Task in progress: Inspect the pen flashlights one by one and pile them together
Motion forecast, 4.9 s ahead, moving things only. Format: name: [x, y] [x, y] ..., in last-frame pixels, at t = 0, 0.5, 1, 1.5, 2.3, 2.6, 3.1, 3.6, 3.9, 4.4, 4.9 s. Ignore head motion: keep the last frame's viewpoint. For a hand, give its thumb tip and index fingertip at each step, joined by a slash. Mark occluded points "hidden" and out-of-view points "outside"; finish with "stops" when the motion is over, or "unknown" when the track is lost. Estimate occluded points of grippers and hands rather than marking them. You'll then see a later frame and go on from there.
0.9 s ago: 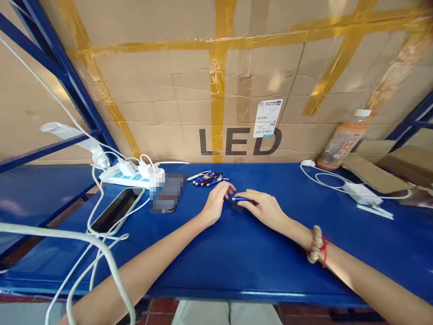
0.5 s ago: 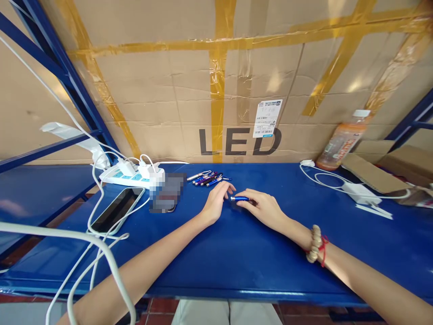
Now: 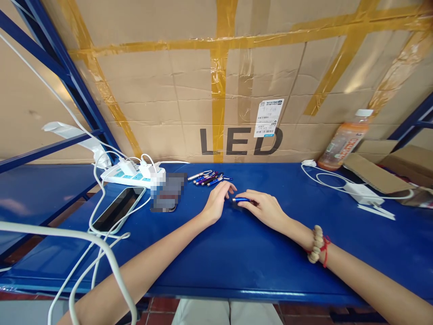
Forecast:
left hand: [227, 182]/[236, 193] [227, 182]/[236, 192] [227, 182]/[235, 192] [226, 182]/[235, 192] [230, 185]/[237, 196] [233, 186]/[236, 201] [236, 183]/[239, 202] [232, 182]/[240, 201] [234, 182]/[239, 202] [235, 183]/[240, 202] [234, 183]/[241, 199]
right hand: [238, 201]/[233, 200] [238, 200]/[234, 199] [240, 197]/[233, 198] [237, 205]/[234, 202] [241, 197]/[233, 198] [238, 201]/[232, 196] [234, 198]/[230, 196] [233, 195]/[232, 197] stops

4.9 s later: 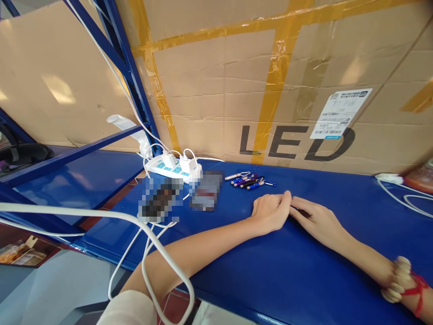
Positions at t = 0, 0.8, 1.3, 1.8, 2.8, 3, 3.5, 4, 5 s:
blue pen flashlight: [301, 211] [300, 208] [300, 208] [305, 204] [303, 203] [305, 202] [308, 205] [308, 204] [325, 185]
left hand: [287, 192]/[290, 211] [283, 190]/[287, 211] [275, 186]/[287, 203] [272, 186]/[284, 200] [271, 185]/[280, 191] [273, 185]/[282, 190] [274, 186]/[288, 193] [278, 187]/[290, 192] [282, 201]/[277, 193]
right hand: [286, 205]/[279, 210] [287, 207]/[279, 202] [290, 208]/[278, 204] [296, 202]/[282, 199] [295, 204]/[282, 193] [294, 203]/[285, 196] [293, 206]/[285, 203] [295, 204]/[285, 200] [332, 190]/[320, 192]

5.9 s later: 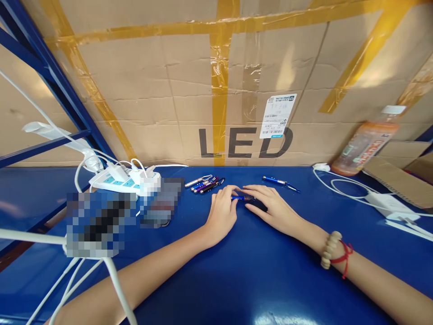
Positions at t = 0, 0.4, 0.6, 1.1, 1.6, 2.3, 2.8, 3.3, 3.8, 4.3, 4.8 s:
blue pen flashlight: [244, 198] [250, 201] [253, 199] [254, 201] [254, 201] [253, 202] [252, 202] [253, 200] [247, 202] [263, 189] [269, 184]
left hand: [235, 198]/[241, 193] [244, 200]/[248, 200] [243, 199]/[248, 193] [229, 188]/[239, 191] [229, 190]/[241, 196] [228, 189]/[239, 196] [228, 189]/[239, 197] [228, 190]/[238, 197] [227, 189]/[237, 196] [238, 203]/[241, 199] [212, 196]/[211, 188]
right hand: [247, 205]/[240, 192] [245, 203]/[238, 199] [246, 201]/[240, 198] [246, 203]/[241, 199] [247, 202]/[242, 201] [245, 206]/[242, 203] [248, 203]/[240, 201] [247, 203]/[243, 201] [251, 201]/[241, 201] [264, 190]/[267, 192] [281, 186]/[273, 187]

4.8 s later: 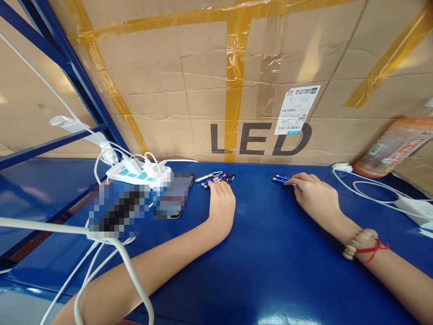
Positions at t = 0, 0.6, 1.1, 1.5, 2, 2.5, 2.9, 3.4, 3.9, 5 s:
black pen flashlight: [228, 181] [267, 200] [268, 196] [262, 199] [270, 200] [271, 201] [270, 203] [269, 204] [272, 205] [269, 202]
left hand: [222, 192]/[222, 184] [251, 198]/[260, 192] [259, 197]/[257, 191] [259, 198]/[256, 195] [255, 197]/[253, 198] [258, 201]/[260, 194] [250, 192]/[255, 191] [250, 199]/[256, 192] [254, 202]/[258, 195] [257, 203]/[260, 198]
right hand: [297, 185]/[287, 186] [260, 202]/[255, 191] [266, 198]/[259, 192] [265, 196]/[265, 212] [263, 198]/[260, 199] [260, 202]/[255, 201] [259, 206]/[253, 201] [259, 210]/[254, 202] [259, 209]/[257, 203] [262, 205]/[256, 196]

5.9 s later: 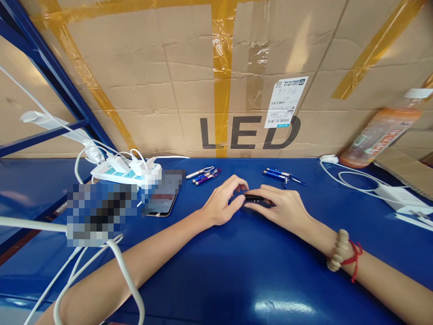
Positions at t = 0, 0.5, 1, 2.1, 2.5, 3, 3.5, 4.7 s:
left hand: [246, 194]/[248, 192] [244, 191]/[247, 191] [244, 190]/[247, 191] [233, 179]/[239, 186] [230, 178]/[236, 184] [225, 178]/[231, 181] [223, 184]/[223, 177] [231, 178]/[240, 184]
right hand: [247, 203]/[245, 195] [251, 199]/[244, 192] [247, 204]/[243, 195] [250, 200]/[243, 196] [252, 194]/[244, 188] [251, 194]/[250, 187] [252, 193]/[245, 190] [248, 201]/[244, 196]

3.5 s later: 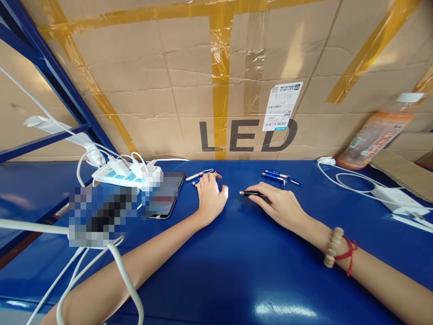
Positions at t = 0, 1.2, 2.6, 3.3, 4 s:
left hand: [222, 186]/[222, 179] [230, 180]/[239, 186] [235, 182]/[241, 188] stops

